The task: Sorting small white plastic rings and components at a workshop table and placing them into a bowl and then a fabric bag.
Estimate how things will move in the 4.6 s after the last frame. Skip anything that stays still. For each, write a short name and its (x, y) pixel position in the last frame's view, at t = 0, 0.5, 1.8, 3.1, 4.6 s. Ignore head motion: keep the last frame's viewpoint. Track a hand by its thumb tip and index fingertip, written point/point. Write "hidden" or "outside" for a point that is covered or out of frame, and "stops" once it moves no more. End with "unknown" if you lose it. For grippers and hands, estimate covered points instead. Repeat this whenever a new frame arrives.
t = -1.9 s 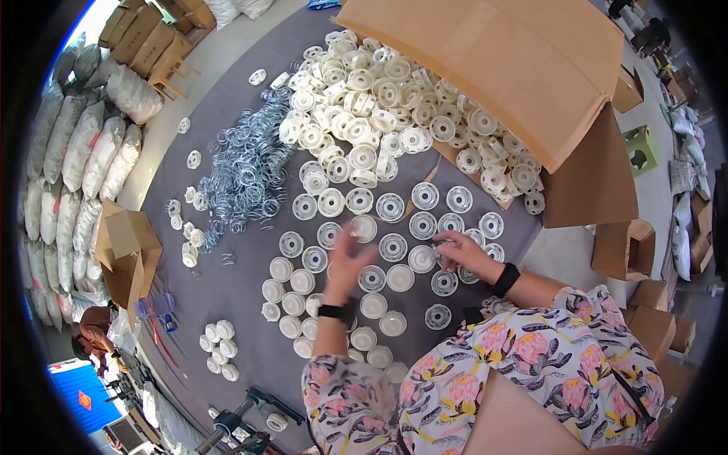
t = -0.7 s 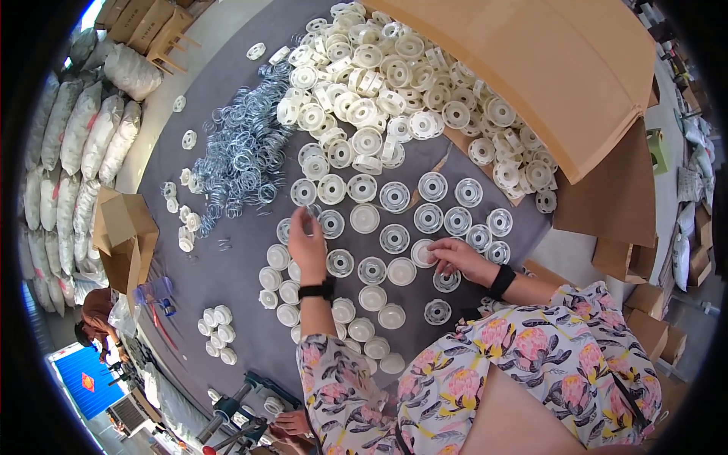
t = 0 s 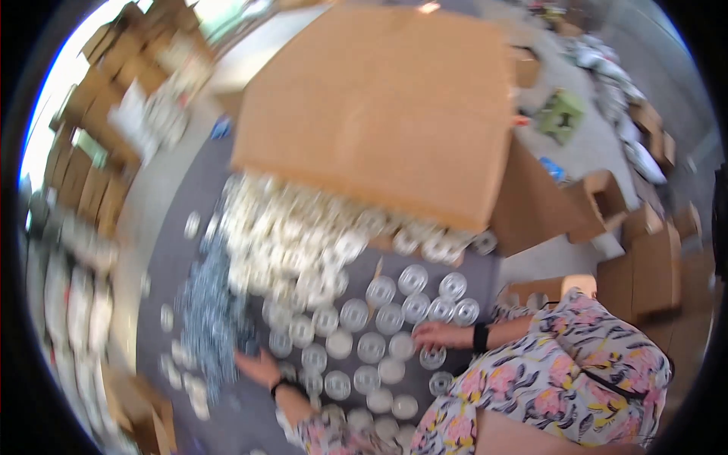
bunch of metal springs: (247, 341) hidden (481, 290) (447, 343) (421, 344)
left hand: (260, 349)/(235, 347) (250, 369)/(233, 372) (490, 290)/(476, 281) (377, 375)/(365, 378) (385, 404)/(370, 401)
right hand: (416, 341)/(412, 341) (418, 330)/(415, 333) (496, 279)/(484, 284) (437, 324)/(434, 340) (410, 322)/(405, 345)

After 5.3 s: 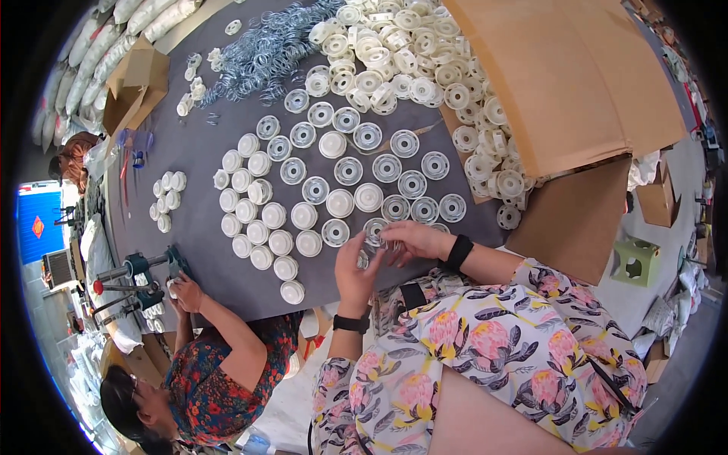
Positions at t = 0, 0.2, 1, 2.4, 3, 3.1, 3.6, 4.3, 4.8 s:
bunch of metal springs: (389, 243) (396, 242) (429, 212) (455, 225) hidden hidden hidden hidden hidden
white plastic ring: (317, 84) (317, 84) (313, 86) (458, 209) (478, 219) (477, 218) (443, 198) (459, 172) (459, 172)
white plastic ring: hidden hidden hidden (318, 74) (318, 74) (318, 74) (325, 65) (328, 57) (343, 4)
left hand: (372, 252)/(360, 233) (345, 242)/(328, 229) (320, 105)/(306, 81) (451, 216)/(446, 210) (426, 199)/(429, 189) (387, 161)/(389, 153) (314, 84)/(312, 71) (317, 111)/(319, 99) (345, 120)/(358, 105)
right hand: (386, 230)/(378, 237) (386, 231)/(384, 234) (436, 202)/(429, 197) (464, 217)/(456, 211) (470, 226)/(482, 212) (463, 228)/(477, 211) (422, 222)/(438, 194) (414, 112)/(421, 87) (399, 137)/(400, 120)

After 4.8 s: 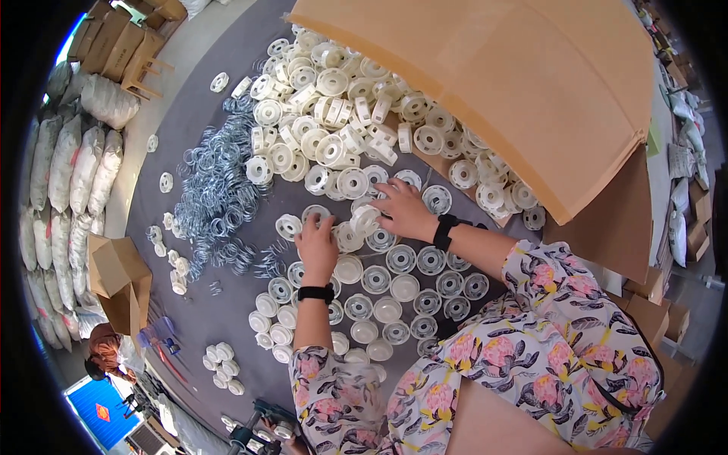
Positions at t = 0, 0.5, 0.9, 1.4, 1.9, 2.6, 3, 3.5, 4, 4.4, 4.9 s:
bunch of metal springs: hidden hidden hidden hidden hidden hidden hidden hidden (262, 265) (273, 260) (262, 239)
white plastic ring: (289, 226) (289, 226) (289, 226) (289, 226) (289, 226) (289, 226) (289, 226) (289, 226) (282, 233) (270, 214) (270, 214)
white plastic ring: (316, 217) (309, 248) (298, 257) stops
white plastic ring: (347, 237) (343, 253) (277, 210) stops
white plastic ring: (364, 222) (348, 237) (351, 238) (323, 214) (332, 211) stops
white plastic ring: (365, 207) (365, 214) (360, 207) (364, 212) (365, 212) (358, 221) (353, 233) stops
left hand: (327, 234)/(328, 214) (322, 256)/(302, 244) (351, 242)/(335, 229) (326, 230)/(318, 220) (320, 216)/(312, 204) (330, 225)/(325, 217) (328, 224)/(323, 216) (277, 243)/(267, 240) (293, 247)/(281, 228) (278, 265)/(270, 252) (262, 239)/(259, 237)
right hand: (382, 222)/(374, 204) (374, 254)/(355, 235) (374, 234)/(355, 215) (374, 234)/(362, 216) (375, 233)/(359, 217) (373, 241)/(358, 227) (373, 254)/(356, 240) (376, 250)/(364, 237) unknown

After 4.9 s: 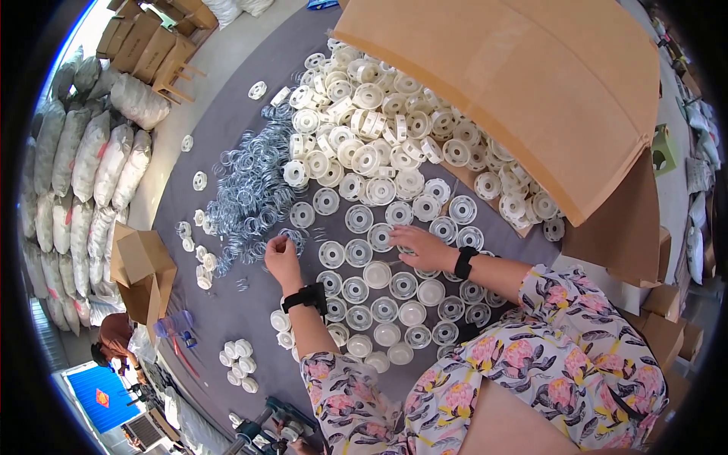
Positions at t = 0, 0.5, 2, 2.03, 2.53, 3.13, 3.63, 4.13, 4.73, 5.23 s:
bunch of metal springs: (290, 241) (280, 252) (403, 242) (404, 241) (415, 234) (417, 236) (441, 230) (490, 238) (507, 254) (500, 260)
white plastic ring: (325, 201) (325, 201) (325, 201) (325, 201) (325, 201) (328, 220) (324, 220) hidden hidden hidden
white plastic ring: hidden hidden hidden hidden (353, 187) (353, 187) (357, 200) (415, 219) (488, 237) (474, 225)
left hand: (290, 242)/(287, 239) (276, 265)/(276, 265) (314, 237)/(303, 224) (315, 240)/(303, 226) (318, 211)/(316, 208) (319, 226)/(315, 218) (361, 216)/(355, 203) (408, 227)/(405, 220) (486, 247)/(485, 230) (491, 261)/(489, 264)
right hand: (402, 257)/(391, 244) (398, 256)/(387, 241) (395, 259)/(395, 221) (395, 261)/(395, 222) (403, 252)/(405, 214) (407, 250)/(408, 215) (430, 232)/(427, 216) (492, 229)/(484, 223) (513, 243)/(505, 242) (498, 243)/(492, 249)

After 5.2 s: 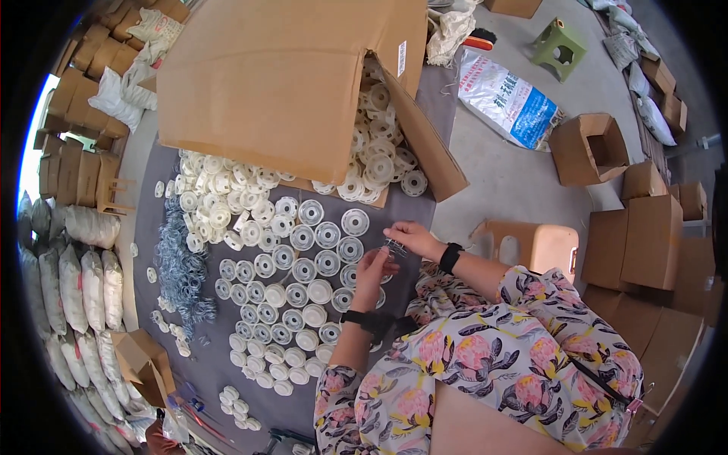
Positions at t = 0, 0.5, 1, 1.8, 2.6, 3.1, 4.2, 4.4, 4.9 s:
bunch of metal springs: (394, 246) (394, 241) (400, 238) (392, 247) (392, 261) (404, 240) (410, 240) (423, 236) (389, 246)
white plastic ring: (355, 222) (355, 222) (355, 222) (372, 247) (364, 271) hidden hidden hidden hidden
white plastic ring: hidden hidden hidden (263, 264) (268, 275) (357, 230) (371, 230) stops
white plastic ring: hidden hidden hidden hidden (267, 242) (267, 242) (277, 235) (377, 249) (392, 253)
left hand: (385, 251)/(390, 253) (375, 244)/(386, 249) (371, 243)/(366, 250) (363, 262)/(346, 250) (280, 278)/(263, 266) (363, 246)/(352, 225) (295, 231)/(275, 227) (380, 258)/(361, 242) (400, 270)/(388, 251)
right hand: (387, 228)/(391, 236) (383, 235)/(384, 231) (380, 228)/(380, 230) (374, 242)/(376, 239) (380, 252)/(383, 253) (392, 225)/(396, 224) (405, 226)/(401, 222) (414, 228)/(411, 219) (393, 241)/(386, 236)

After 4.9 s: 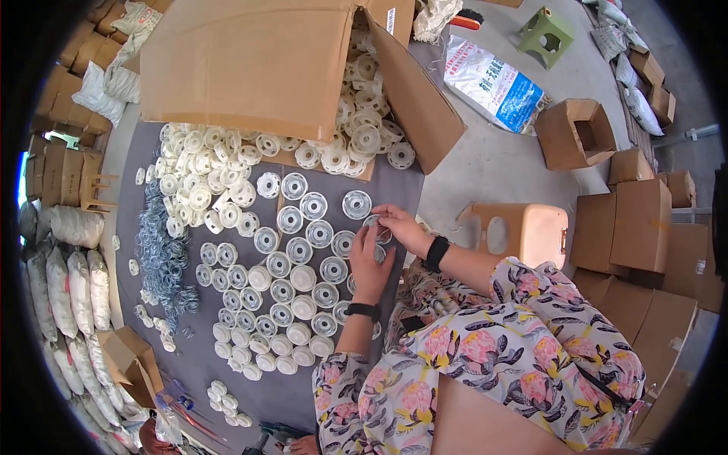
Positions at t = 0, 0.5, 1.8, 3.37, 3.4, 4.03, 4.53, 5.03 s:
large cardboard box flap: (245, 74) (245, 74) (245, 74) outside outside outside outside outside
left hand: (389, 248)/(375, 228) (379, 265)/(352, 251) (349, 356)/(310, 367) (255, 175)/(210, 153) (259, 153)/(208, 127) outside (298, 5)/outside outside
right hand: (380, 219)/(372, 213) (378, 230)/(363, 201) (346, 302)/(309, 289) (278, 34)/outside (282, 23)/outside (496, 1)/outside outside outside

